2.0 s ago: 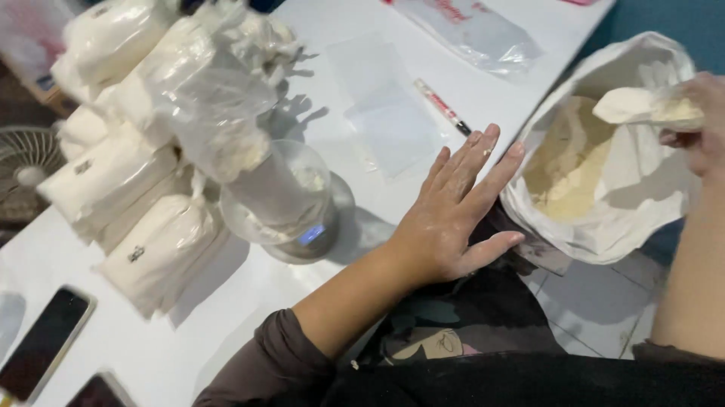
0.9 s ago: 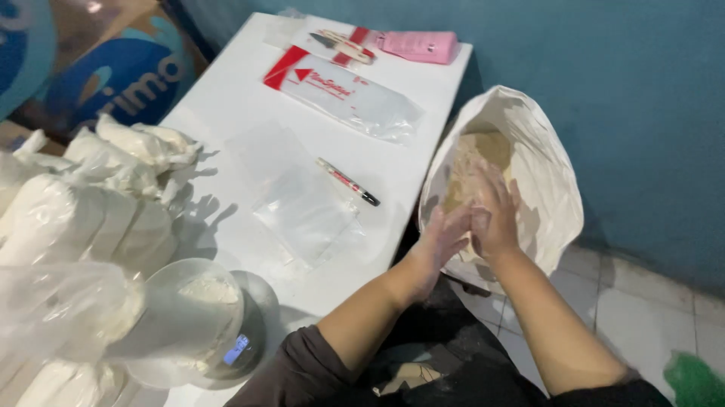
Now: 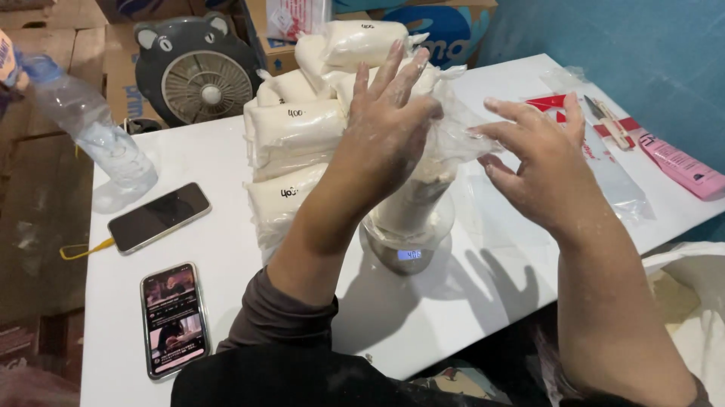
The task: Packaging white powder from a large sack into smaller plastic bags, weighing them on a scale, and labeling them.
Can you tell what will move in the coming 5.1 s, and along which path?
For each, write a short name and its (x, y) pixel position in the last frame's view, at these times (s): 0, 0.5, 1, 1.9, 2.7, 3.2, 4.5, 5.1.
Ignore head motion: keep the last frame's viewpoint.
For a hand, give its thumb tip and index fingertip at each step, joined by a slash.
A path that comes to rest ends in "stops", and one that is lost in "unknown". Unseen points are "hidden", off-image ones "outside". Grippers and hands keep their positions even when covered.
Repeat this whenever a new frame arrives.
clear plastic bag of white powder: (421, 181) (508, 149) (537, 257) (531, 253) (503, 258) (517, 254) hidden hidden
left hand: (421, 121)/(433, 117) (530, 47)/(519, 58) (563, 208)/(552, 214) (545, 220)/(540, 226) (494, 230)/(490, 230) (511, 221)/(510, 224) (530, 271)/(541, 238) (509, 272)/(528, 244)
right hand: (488, 160)/(478, 137) (646, 52)/(635, 66) (641, 231)/(639, 222) (607, 237)/(580, 234) (540, 230)/(533, 228) (582, 233)/(573, 226) (526, 242)/(501, 230) (533, 241)/(503, 230)

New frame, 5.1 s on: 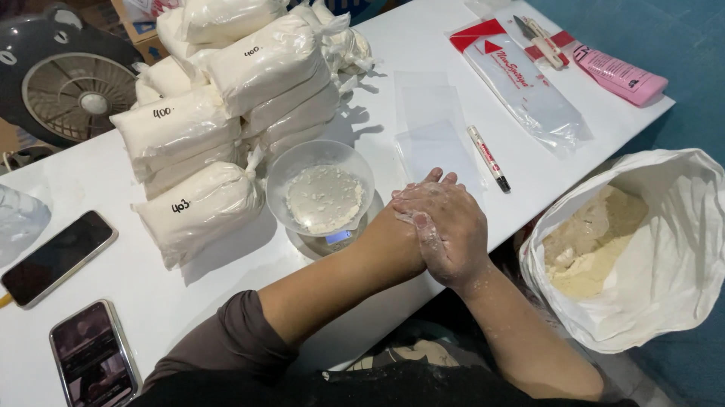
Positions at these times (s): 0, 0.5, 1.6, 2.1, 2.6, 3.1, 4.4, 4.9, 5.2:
clear plastic bag of white powder: hidden hidden hidden (446, 215) (435, 223) (402, 246) (442, 232) (414, 225) (411, 226)
left hand: (442, 233)/(456, 199) (437, 230)/(453, 197) (451, 240)/(463, 209) (433, 199)/(446, 181) (437, 211)/(430, 191) (466, 254)/(468, 213) (449, 243)/(471, 221) (432, 232)/(422, 212) (440, 241)/(422, 227)
right hand: (421, 213)/(396, 205) (413, 214)/(390, 203) (427, 227)/(398, 211) (508, 161)/(458, 166) (477, 157)/(433, 174) (386, 232)/(384, 221) (444, 228)/(414, 224) (400, 218)/(404, 209) (410, 220)/(413, 216)

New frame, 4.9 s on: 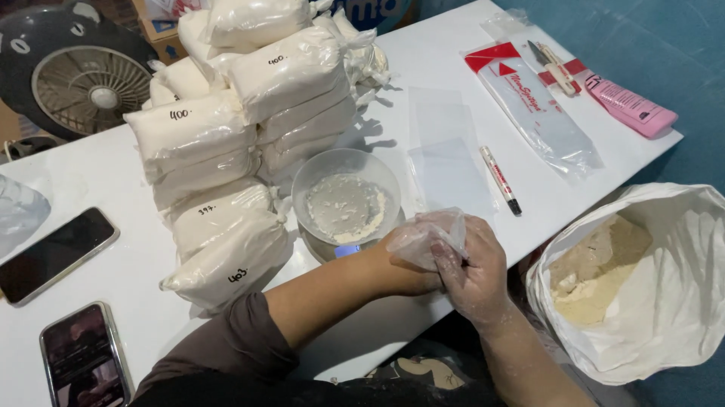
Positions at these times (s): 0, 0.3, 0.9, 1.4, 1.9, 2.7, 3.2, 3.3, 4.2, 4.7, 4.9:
clear plastic bag of white powder: (431, 243) (428, 245) (462, 246) (415, 301) (415, 301) (415, 301) (415, 301) (415, 301) (415, 301) (455, 257) (438, 258)
tied powder bag labeled 403: (230, 262) (230, 262) (230, 262) (229, 259) (230, 257) (205, 205) stops
left hand: (445, 251)/(435, 229) (456, 261)/(437, 245) (460, 263)/(452, 214) (205, 270)/(192, 234) (197, 298)/(182, 267) (190, 251)/(130, 195) (198, 241)/(146, 201) (199, 241)/(146, 199) (393, 276)/(370, 191) (476, 260)/(489, 256) (480, 259)/(495, 250)
right hand: (424, 238)/(427, 229) (432, 240)/(434, 236) (490, 240)/(531, 208) (292, 264)/(235, 240) (287, 244)/(221, 216) (257, 228)/(228, 166) (262, 212)/(240, 163) (263, 209)/(241, 161) (393, 282)/(427, 200) (489, 248)/(465, 222) (449, 250)/(431, 224)

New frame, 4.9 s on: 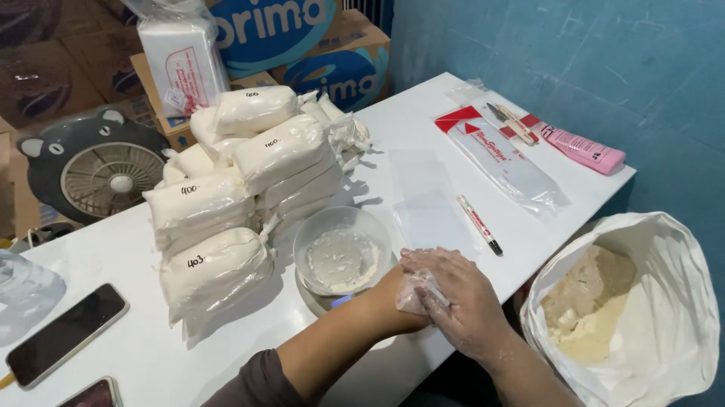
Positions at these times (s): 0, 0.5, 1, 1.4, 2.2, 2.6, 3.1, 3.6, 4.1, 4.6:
clear plastic bag of white powder: (417, 294) (416, 299) (418, 300) (436, 280) (403, 312) (400, 304) (431, 294) (431, 311) (395, 286) (402, 302)
left hand: (458, 294)/(471, 284) (452, 306)/(468, 275) (452, 310)/(468, 270) (445, 285)/(464, 265) (442, 305)/(446, 295) (447, 301)/(449, 288) (453, 301)/(454, 278) (459, 302)/(446, 293) (386, 220)/(413, 229) (385, 240)/(420, 234)
right hand: (421, 284)/(406, 264) (421, 293)/(407, 268) (423, 296)/(409, 270) (450, 269)/(425, 267) (391, 300)/(388, 289) (388, 297)/(395, 283) (444, 246)/(422, 264) (463, 259)/(441, 255) (388, 345)/(432, 323) (390, 355)/(450, 301)

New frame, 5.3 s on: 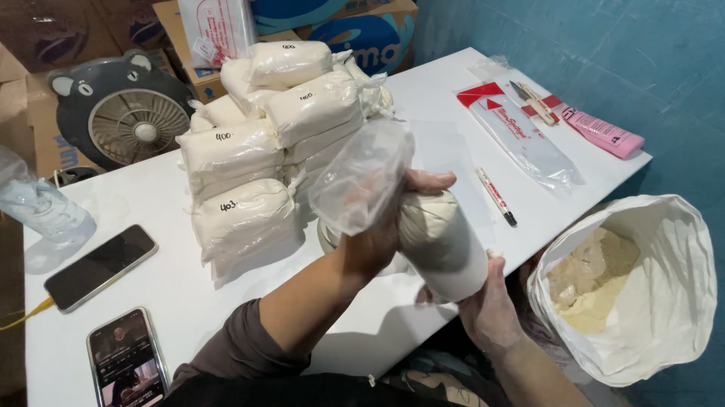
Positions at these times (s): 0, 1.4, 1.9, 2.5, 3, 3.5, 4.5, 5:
clear plastic bag of white powder: (436, 240) (440, 242) (459, 270) (463, 267) (470, 272) (471, 272) (464, 279) (457, 265)
left hand: (403, 180)/(441, 188) (389, 171)/(428, 199) (466, 257)/(448, 255) (477, 280)/(479, 259) (481, 283)/(476, 277) (481, 271)/(481, 268) (465, 265)/(472, 253) (444, 264)/(450, 264)
right hand: (502, 263)/(460, 233) (436, 292)/(500, 240) (507, 256)/(443, 245) (495, 248)/(472, 235) (479, 251)/(484, 245) (495, 265)/(489, 260) (478, 274)/(481, 272) (472, 249)/(475, 283)

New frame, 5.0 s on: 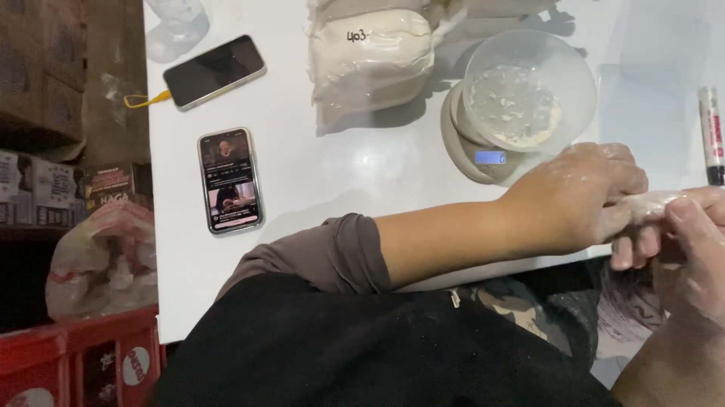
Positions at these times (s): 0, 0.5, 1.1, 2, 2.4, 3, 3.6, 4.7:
clear plastic bag of white powder: (640, 213) (598, 223) (608, 216) (584, 219) (585, 225) (574, 219) (590, 216) (602, 206)
left hand: (630, 206)/(632, 208) (641, 212)/(639, 210) (628, 203)/(605, 196) (631, 191)/(643, 182) (630, 197)/(639, 187) (616, 194)/(633, 183) (617, 219)/(651, 198) (617, 204)/(651, 167)
right hand: (677, 200)/(650, 243) (643, 204)/(641, 197) (626, 219)/(632, 212) (593, 218)/(611, 208) (599, 220)/(608, 209) (608, 221)/(618, 206) (607, 222)/(612, 209) (615, 209)/(625, 194)

